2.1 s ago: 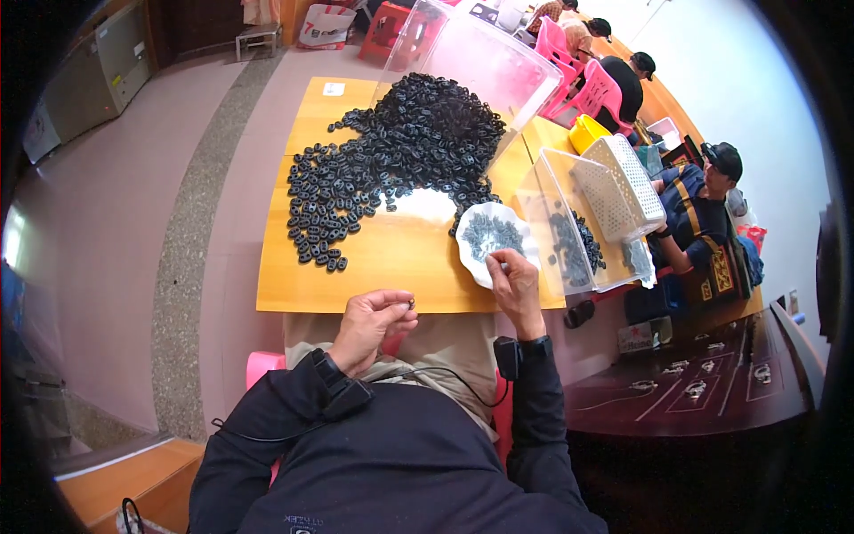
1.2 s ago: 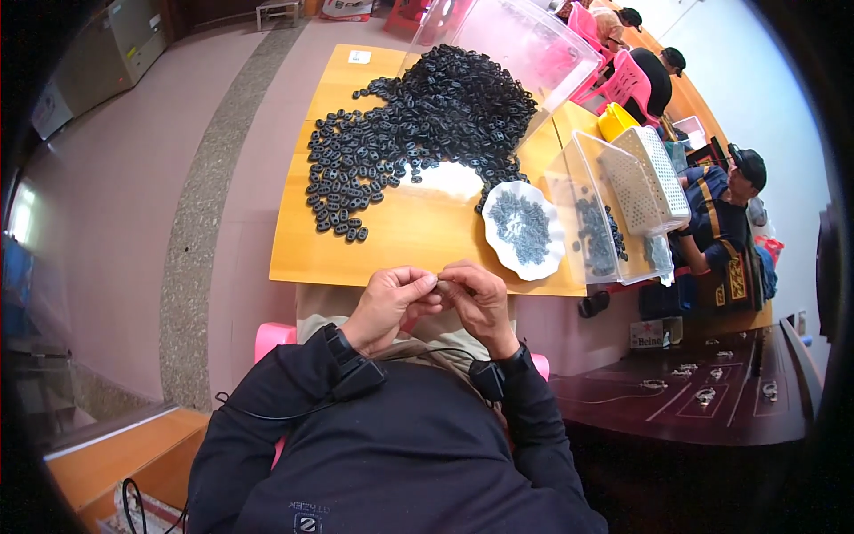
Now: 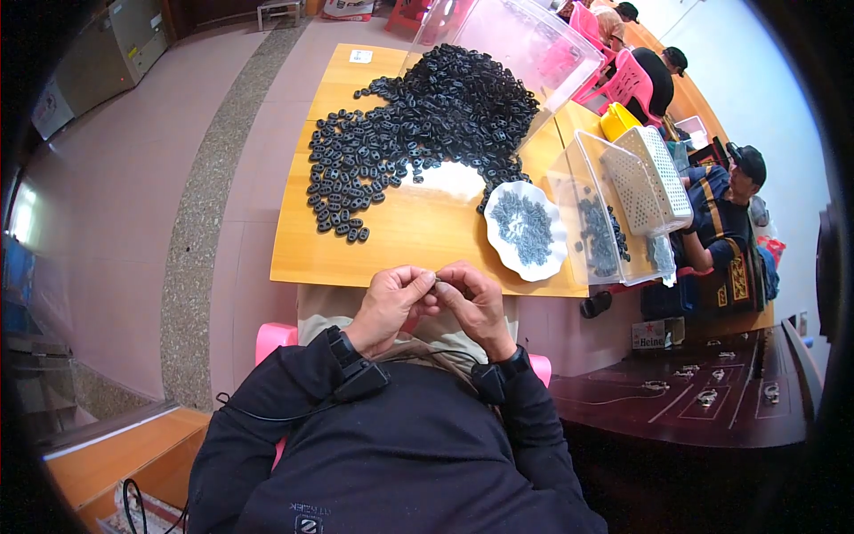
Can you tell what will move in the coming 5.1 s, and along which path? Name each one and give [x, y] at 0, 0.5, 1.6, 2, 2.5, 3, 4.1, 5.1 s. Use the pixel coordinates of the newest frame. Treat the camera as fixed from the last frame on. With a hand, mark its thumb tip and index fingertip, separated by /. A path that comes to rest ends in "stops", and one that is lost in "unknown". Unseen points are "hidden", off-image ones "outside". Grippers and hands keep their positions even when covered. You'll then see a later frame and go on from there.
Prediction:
right hand: [440, 284]/[439, 283] [440, 285]/[438, 282] [442, 285]/[444, 281] [513, 242]/[516, 244] [449, 289]/[446, 281] [451, 283]/[449, 281] [448, 283]/[444, 283] [444, 285]/[441, 286]

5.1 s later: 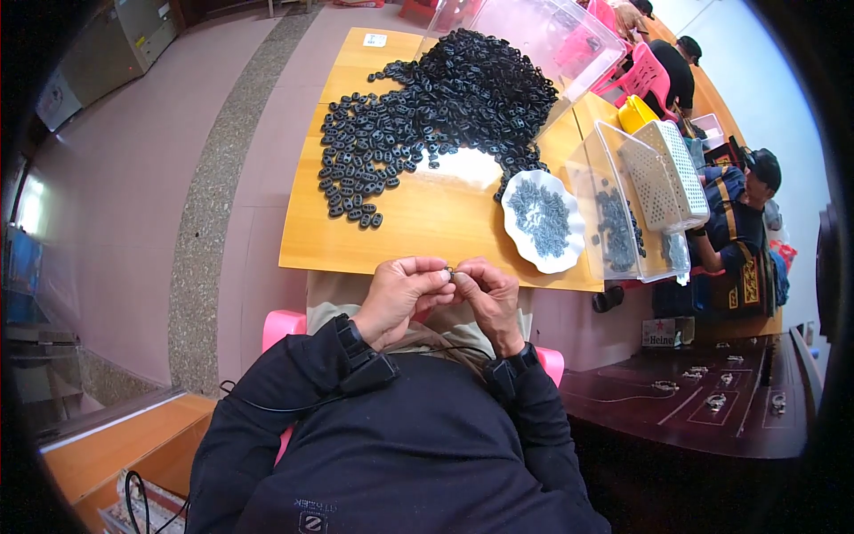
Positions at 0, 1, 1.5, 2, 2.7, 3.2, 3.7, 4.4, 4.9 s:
small black plastic ring: [450, 272] [443, 261] [439, 253] [435, 249] [424, 245] stops
black oval plastic buckle: hidden hidden hidden [402, 226] [441, 249] stops
left hand: [442, 272]/[444, 267] [436, 263]/[438, 256] [429, 257]/[431, 244] [427, 254]/[429, 243] [416, 249]/[418, 241] stops
right hand: [459, 275]/[456, 276] [468, 263]/[457, 259] [415, 247]/[409, 225] [407, 233]/[408, 222] [446, 258]/[441, 239] [448, 260]/[440, 242] [446, 263]/[444, 249] [439, 260]/[440, 253] [442, 263]/[444, 245]

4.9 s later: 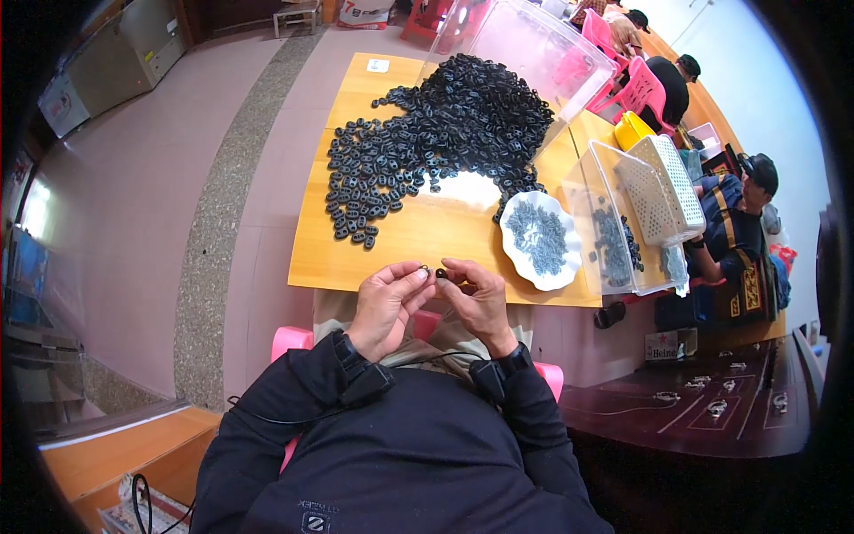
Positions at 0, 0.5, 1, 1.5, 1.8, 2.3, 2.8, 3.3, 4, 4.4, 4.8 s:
small black plastic ring: [424, 268] [429, 271] [431, 274] [433, 277] [434, 278] [439, 280] [442, 280] [443, 283] [446, 287] [449, 281] [579, 240]
black oval plastic buckle: [442, 274] [448, 274] [449, 275] [449, 276] [448, 277] [446, 279] [446, 278] [447, 282] [447, 287] [450, 281] [579, 240]

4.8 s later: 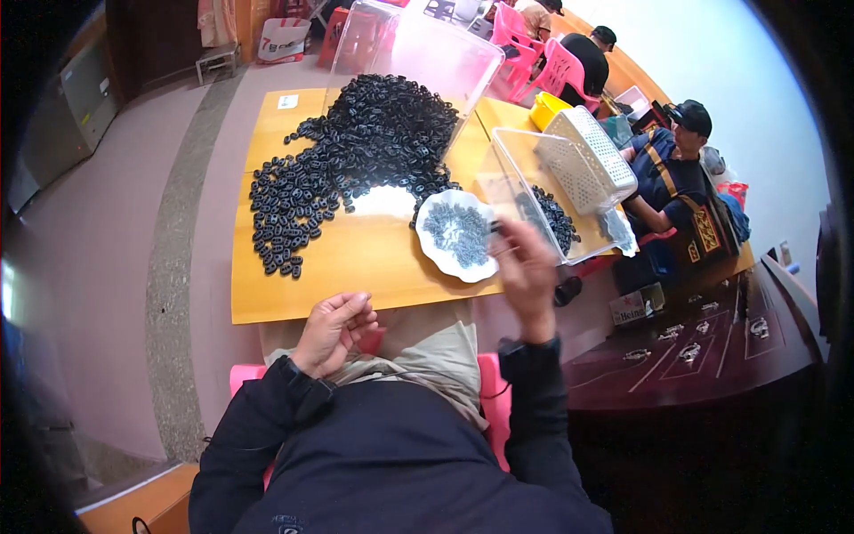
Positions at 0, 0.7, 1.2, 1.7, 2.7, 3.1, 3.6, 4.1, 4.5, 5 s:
small black plastic ring: [350, 208] [350, 208] [356, 248] [364, 289] hidden hidden [383, 303] stops
right hand: [494, 241]/[497, 221] [369, 215]/[372, 205] [361, 219]/[368, 220] [391, 289]/[385, 272] [466, 247]/[468, 247] [462, 243]/[461, 240] [389, 305]/[386, 295] [385, 302]/[383, 297] stops

